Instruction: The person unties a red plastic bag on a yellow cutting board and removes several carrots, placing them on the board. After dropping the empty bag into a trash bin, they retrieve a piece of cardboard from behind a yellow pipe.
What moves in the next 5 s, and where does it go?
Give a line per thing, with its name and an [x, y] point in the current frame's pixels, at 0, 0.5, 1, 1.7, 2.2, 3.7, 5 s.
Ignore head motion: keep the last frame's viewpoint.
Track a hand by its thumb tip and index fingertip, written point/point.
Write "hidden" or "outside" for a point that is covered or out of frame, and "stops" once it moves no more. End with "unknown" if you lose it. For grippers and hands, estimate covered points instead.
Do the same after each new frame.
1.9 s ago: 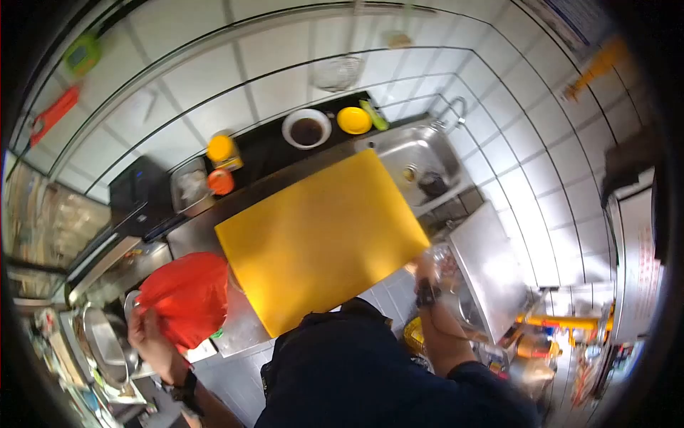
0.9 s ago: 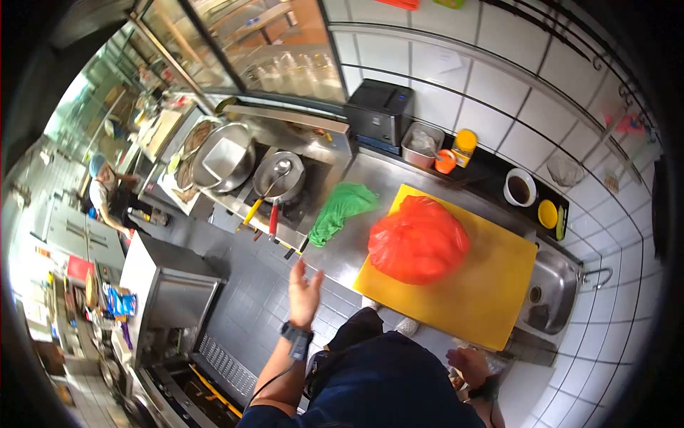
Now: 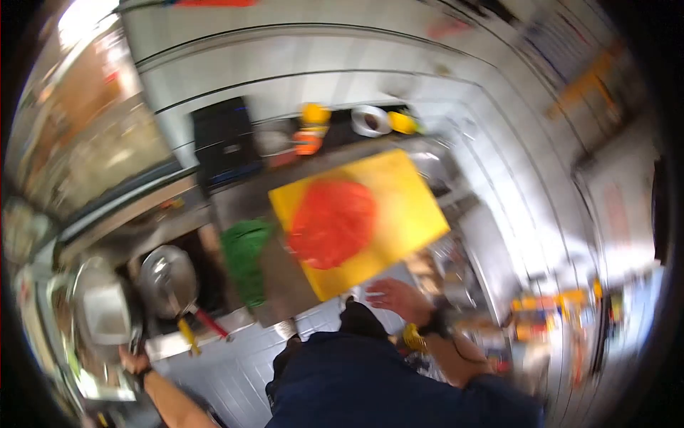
large steel bowl: [104, 310] [95, 328] [179, 348] [272, 283] [246, 261] stops
rectangular metal tray: [106, 314] [101, 334] [188, 348] [283, 285] [251, 263] [507, 263] hidden
left hand: [132, 338]/[126, 334] [142, 369]/[139, 384] outside/[219, 423] [296, 337]/[297, 328] [262, 315]/[267, 318] [370, 274]/[345, 258] [324, 230]/[319, 218]
right hand: [393, 281]/[375, 286] [396, 283]/[379, 287] [429, 279]/[417, 283] [465, 286]/[456, 287] [328, 269]/[317, 253] [505, 278]/[507, 284] [365, 215]/[364, 212]

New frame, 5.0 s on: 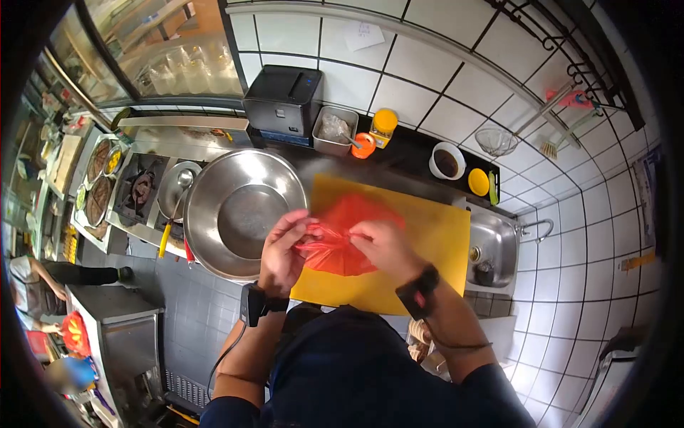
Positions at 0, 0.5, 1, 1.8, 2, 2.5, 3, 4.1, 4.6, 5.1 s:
left hand: [301, 227]/[305, 213] [316, 235]/[316, 216] [333, 259]/[328, 251] [343, 248]/[343, 244] [337, 245]/[336, 241] [337, 247]/[335, 244] [344, 247]/[339, 244] [351, 248]/[343, 243] stops
right hand: [352, 240]/[355, 236] [362, 244]/[357, 228] [342, 237]/[348, 232] [354, 238]/[354, 233] [348, 237]/[349, 231] [346, 242]/[349, 238] [351, 229]/[353, 224] [356, 229]/[360, 226] [363, 221]/[362, 220] [361, 226]/[362, 225]

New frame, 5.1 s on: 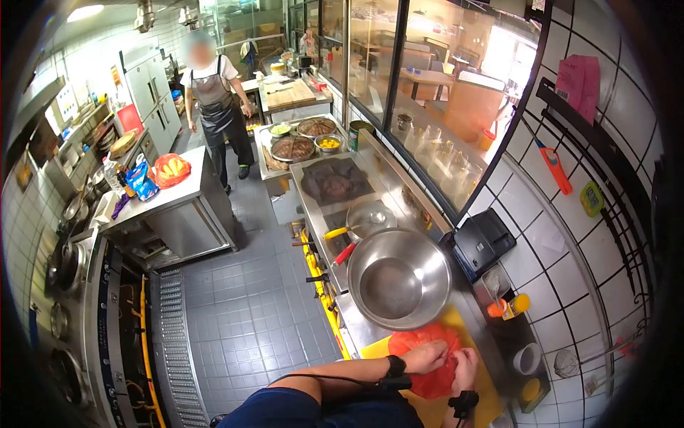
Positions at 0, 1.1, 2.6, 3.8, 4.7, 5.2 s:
red plastic bag: [426, 360] [444, 354] [463, 370] [511, 399] stops
left hand: [443, 359]/[442, 354] [443, 364]/[439, 360] [445, 376]/[449, 364] [462, 410]/[469, 398] [447, 427]/[446, 419] [449, 418]/[459, 410]
right hand: [457, 352]/[458, 353] [459, 351]/[461, 351] [508, 381]/[513, 381] outside outside outside

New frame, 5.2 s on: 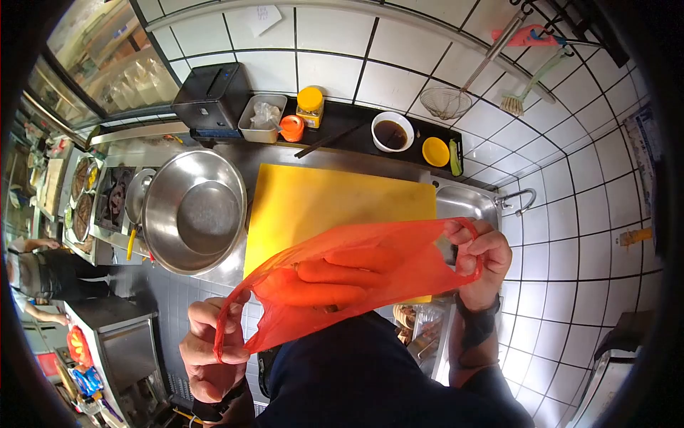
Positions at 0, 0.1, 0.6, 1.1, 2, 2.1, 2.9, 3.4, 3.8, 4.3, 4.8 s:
red plastic bag: [342, 274] [343, 273] [333, 264] [328, 258] [294, 259] [284, 261] [270, 335] [280, 333] [265, 362] [228, 406] outside
left hand: [214, 404]/[243, 368] [212, 405]/[243, 369] [248, 367]/[279, 330] [238, 335]/[258, 308] [196, 332]/[229, 279] [209, 334]/[235, 283] [292, 383]/[284, 361] [233, 402]/[239, 397] [187, 412]/[191, 408] [171, 410]/[173, 406] [164, 413]/[165, 410]
right hand: [458, 261]/[470, 251] [459, 260]/[471, 250] [415, 280]/[413, 278] [411, 289]/[408, 268] [415, 309]/[412, 279] [395, 318]/[386, 287] [337, 342]/[319, 293] [355, 317]/[327, 290] [326, 386]/[293, 331] outside unknown

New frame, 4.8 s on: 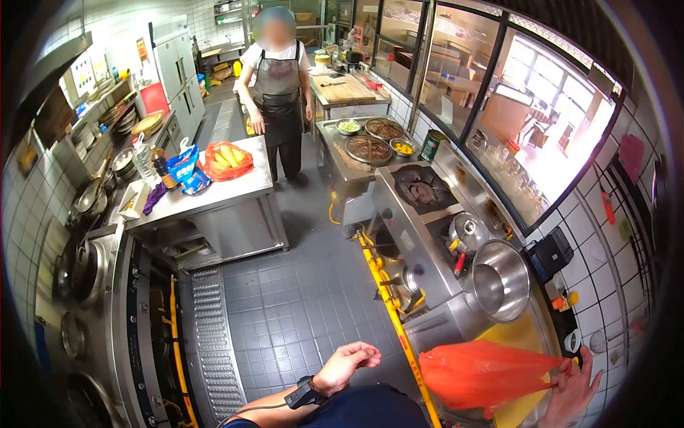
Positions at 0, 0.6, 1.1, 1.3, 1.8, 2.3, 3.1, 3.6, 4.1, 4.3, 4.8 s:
red plastic bag: [483, 374] [467, 370] [490, 371] [509, 374] [551, 369] [549, 373] [510, 367] [513, 364] [526, 357] [520, 359] [516, 361]
left hand: [368, 351]/[377, 352] [358, 351]/[366, 352] [415, 347]/[413, 344] [462, 354]/[458, 354] [508, 363]/[508, 364] [497, 378]/[495, 376] [506, 375]/[504, 373] [497, 377]/[493, 377] [509, 368]/[510, 365] [500, 367]/[499, 367] [497, 373]/[496, 372]
right hand: [603, 376]/[584, 348] [599, 351]/[582, 332] [604, 367]/[594, 342] [610, 368]/[603, 348] [617, 358]/[607, 345] [615, 357]/[606, 346] [516, 404]/[516, 402] [522, 387]/[515, 387] [532, 386]/[527, 387] [532, 384]/[527, 385] [525, 383]/[517, 387]

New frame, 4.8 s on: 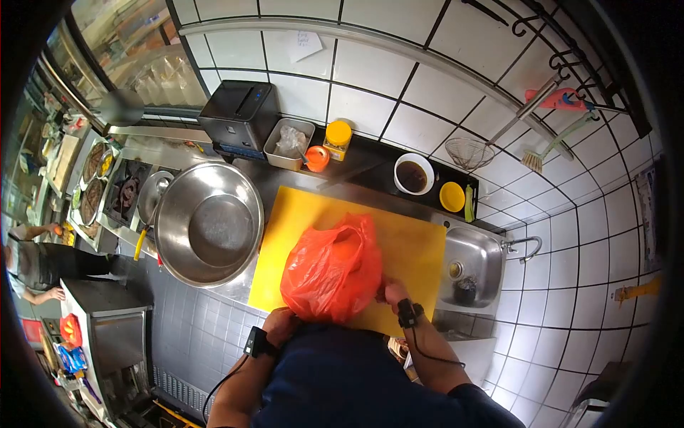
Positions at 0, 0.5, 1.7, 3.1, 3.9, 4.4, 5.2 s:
red plastic bag: [332, 269] [336, 263] [324, 262] [284, 296] [209, 325] [234, 304] [283, 297]
thick carrot: hidden hidden [321, 201] [305, 183] stops
carrot: hidden hidden hidden [343, 273] [347, 276] [387, 241] [379, 262]
left hand: [301, 317]/[304, 311] [284, 295]/[293, 297] [276, 259]/[291, 247] [253, 313]/[246, 297] [178, 353]/[189, 331] [194, 341]/[189, 324] [297, 344]/[279, 325]
right hand: [383, 274]/[376, 284] [412, 275]/[405, 284] [360, 291]/[354, 283] [358, 292]/[348, 298] [362, 268]/[358, 272] [386, 253]/[393, 243] [312, 304]/[303, 288]

